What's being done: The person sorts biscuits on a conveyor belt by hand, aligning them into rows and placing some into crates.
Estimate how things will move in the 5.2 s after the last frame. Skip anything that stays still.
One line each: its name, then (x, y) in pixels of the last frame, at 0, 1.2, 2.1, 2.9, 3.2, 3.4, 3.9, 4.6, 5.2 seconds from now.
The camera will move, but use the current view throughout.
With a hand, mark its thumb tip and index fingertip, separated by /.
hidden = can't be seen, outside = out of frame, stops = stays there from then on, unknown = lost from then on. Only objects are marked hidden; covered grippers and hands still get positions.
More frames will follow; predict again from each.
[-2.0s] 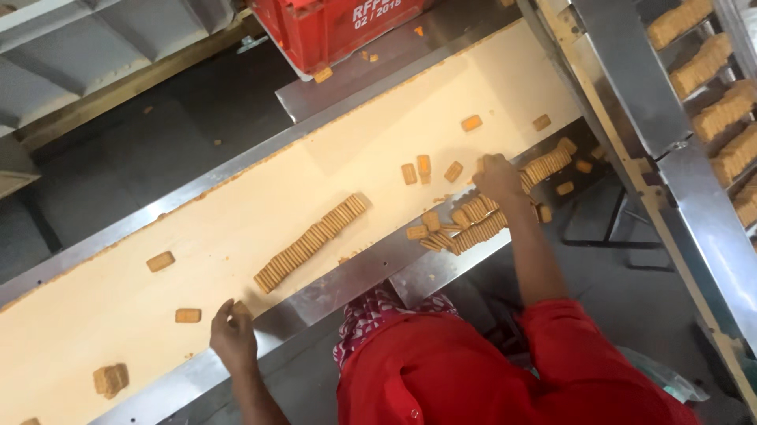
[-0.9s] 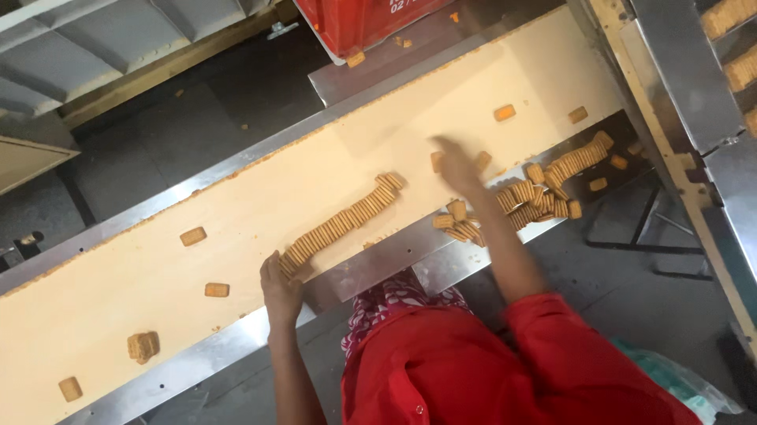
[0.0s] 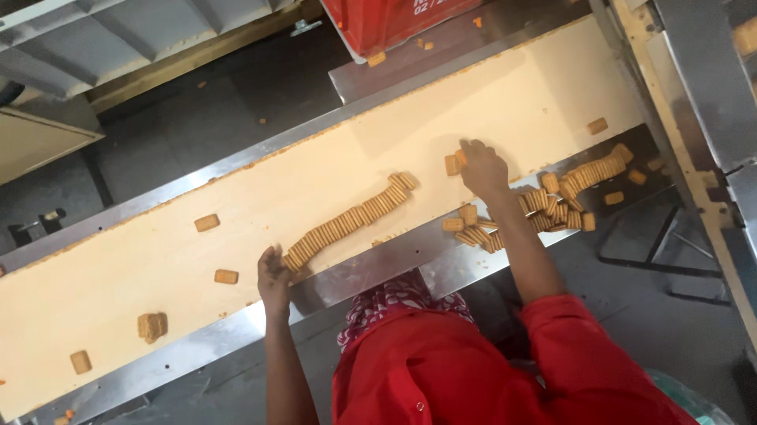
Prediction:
stack of biscuits: (381, 204) (383, 200) (397, 192) (375, 212) (375, 211) (374, 210) (442, 220) (739, 289) outside
left hand: (288, 272)/(272, 249) (365, 229)/(351, 195) (391, 209)/(384, 182) (354, 208)/(376, 188) (352, 207)/(375, 187) (353, 206)/(376, 187) (442, 238)/(437, 210) (726, 298)/outside outside
right hand: (469, 164)/(465, 144) (413, 198)/(400, 173) (419, 198)/(416, 171) (478, 178)/(455, 159) (478, 178)/(454, 160) (479, 178)/(454, 158) (463, 227)/(462, 198) (748, 311)/outside outside

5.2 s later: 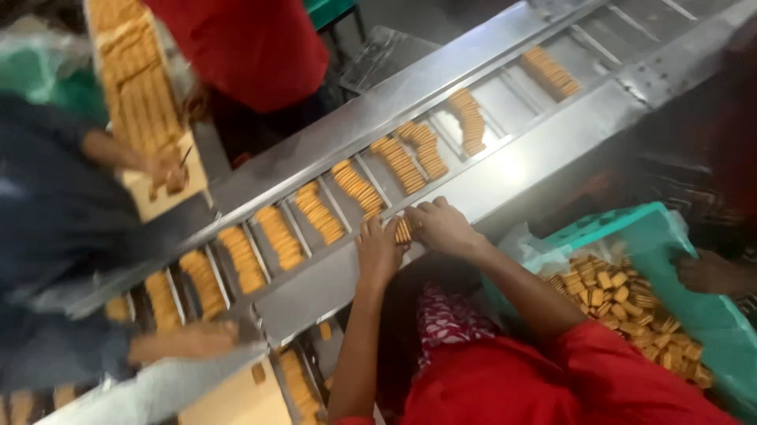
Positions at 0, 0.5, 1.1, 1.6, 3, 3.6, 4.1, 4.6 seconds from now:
stack of biscuits: (401, 229) (496, 108) (507, 111) (507, 101) (506, 98) (501, 111) stops
left hand: (408, 245)/(397, 216) (478, 110)/(485, 101) (503, 104)/(517, 80) (500, 71)/(509, 56) (429, 320)/(430, 312) (358, 410)/(352, 402) (364, 411)/(354, 402) (371, 414)/(358, 401)
right hand: (416, 233)/(409, 212) (495, 114)/(505, 105) (522, 127)/(521, 113) (523, 128)/(526, 112) (531, 158)/(540, 136) (482, 84)/(482, 72) (558, 107)/(524, 104) (438, 312)/(430, 305)

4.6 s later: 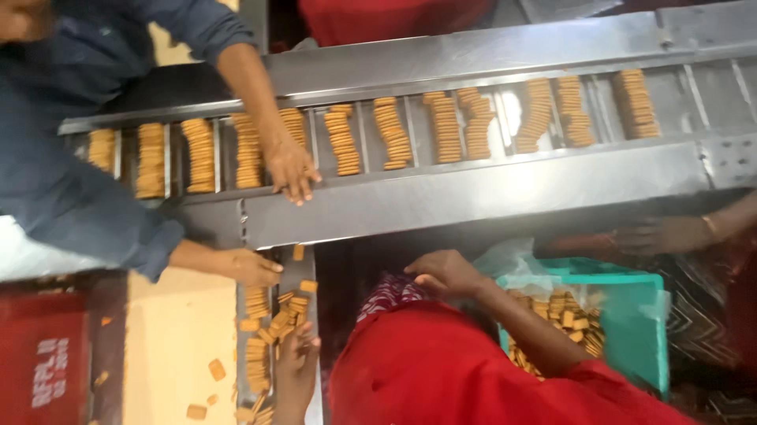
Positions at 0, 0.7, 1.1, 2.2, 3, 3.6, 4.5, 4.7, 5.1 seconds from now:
left hand: (316, 341)/(308, 326) (315, 388)/(293, 369) (319, 391)/(298, 371) outside outside outside outside outside outside
right hand: (417, 279)/(411, 270) (368, 297)/(362, 287) (366, 300)/(361, 292) (272, 408)/(243, 392) outside/(236, 423) outside outside outside/(213, 420) outside

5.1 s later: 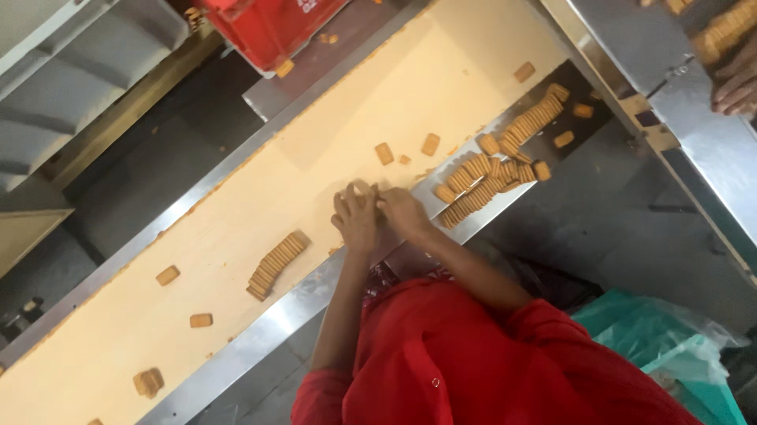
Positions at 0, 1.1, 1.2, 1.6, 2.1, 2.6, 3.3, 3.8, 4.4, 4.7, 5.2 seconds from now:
long row of biscuits: (466, 175) (466, 175) (466, 175) (466, 175) (463, 184) (447, 187) (393, 195) (376, 159) (387, 179) (375, 187) (370, 192)
single biscuit: (431, 144) (431, 144) (431, 144) (431, 144) (431, 144) (431, 144) (431, 144) (423, 124) (414, 99) (400, 80) (400, 80)
single biscuit: (488, 144) (488, 144) (488, 144) (488, 144) (488, 144) (488, 144) (488, 144) (488, 144) (488, 144) (490, 138) (438, 98)
left hand: (373, 211)/(374, 189) (377, 209)/(374, 187) (375, 209)/(375, 187) (378, 210)/(374, 190) (383, 212)/(374, 189) (401, 211)/(402, 189) (386, 215)/(378, 191) (378, 177)/(363, 153) (374, 208)/(355, 180) (350, 213)/(325, 194) (344, 223)/(327, 196)
right hand: (382, 204)/(384, 197) (391, 201)/(388, 186) (387, 202)/(385, 189) (414, 203)/(424, 178) (443, 202)/(460, 164) (440, 200)/(447, 172) (410, 201)/(400, 178) (392, 162)/(380, 141) (444, 155)/(438, 137) (480, 148)/(486, 134) (410, 174)/(405, 145)

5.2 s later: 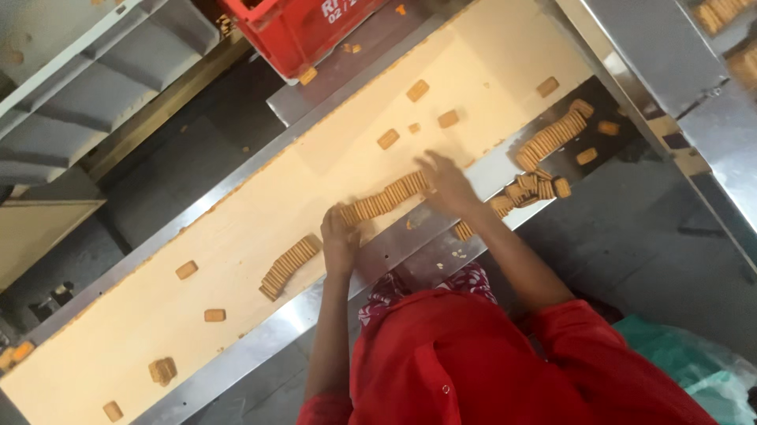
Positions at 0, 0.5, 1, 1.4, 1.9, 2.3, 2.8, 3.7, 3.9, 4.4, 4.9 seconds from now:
curved row of biscuits: (289, 264) (289, 264) (289, 264) (289, 264) (289, 264) (330, 259) (315, 266) (332, 267) (336, 265) (357, 243) (371, 236)
left hand: (354, 230)/(339, 203) (374, 214)/(359, 187) (361, 233)/(335, 207) (351, 261)/(331, 238) (287, 292)/(258, 277) (337, 273)/(315, 257) (318, 271)/(311, 253) (307, 267)/(329, 244) (311, 266)/(333, 244) (356, 255)/(346, 237) (367, 257)/(349, 235)
right hand: (422, 185)/(418, 155) (408, 201)/(399, 171) (453, 211)/(460, 184) (376, 225)/(373, 191) (321, 260)/(296, 235) (346, 261)/(326, 243) (358, 248)/(353, 222) (406, 222)/(379, 215) (409, 221)/(381, 214) (370, 247)/(360, 230) (432, 187)/(424, 156)

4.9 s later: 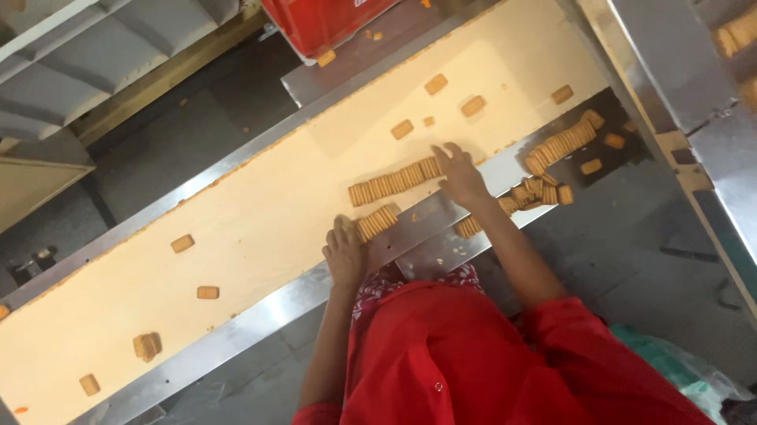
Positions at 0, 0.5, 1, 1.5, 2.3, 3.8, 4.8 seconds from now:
curved row of biscuits: (374, 224) (377, 223) (376, 228) (445, 218) outside hidden outside
left hand: (368, 245)/(352, 221) (365, 244)/(354, 220) (366, 246)/(357, 224) (433, 233)/(433, 202) outside outside outside
right hand: (439, 182)/(435, 150) (412, 229)/(404, 208) (396, 225)/(389, 210) (455, 220)/(455, 202) outside outside outside

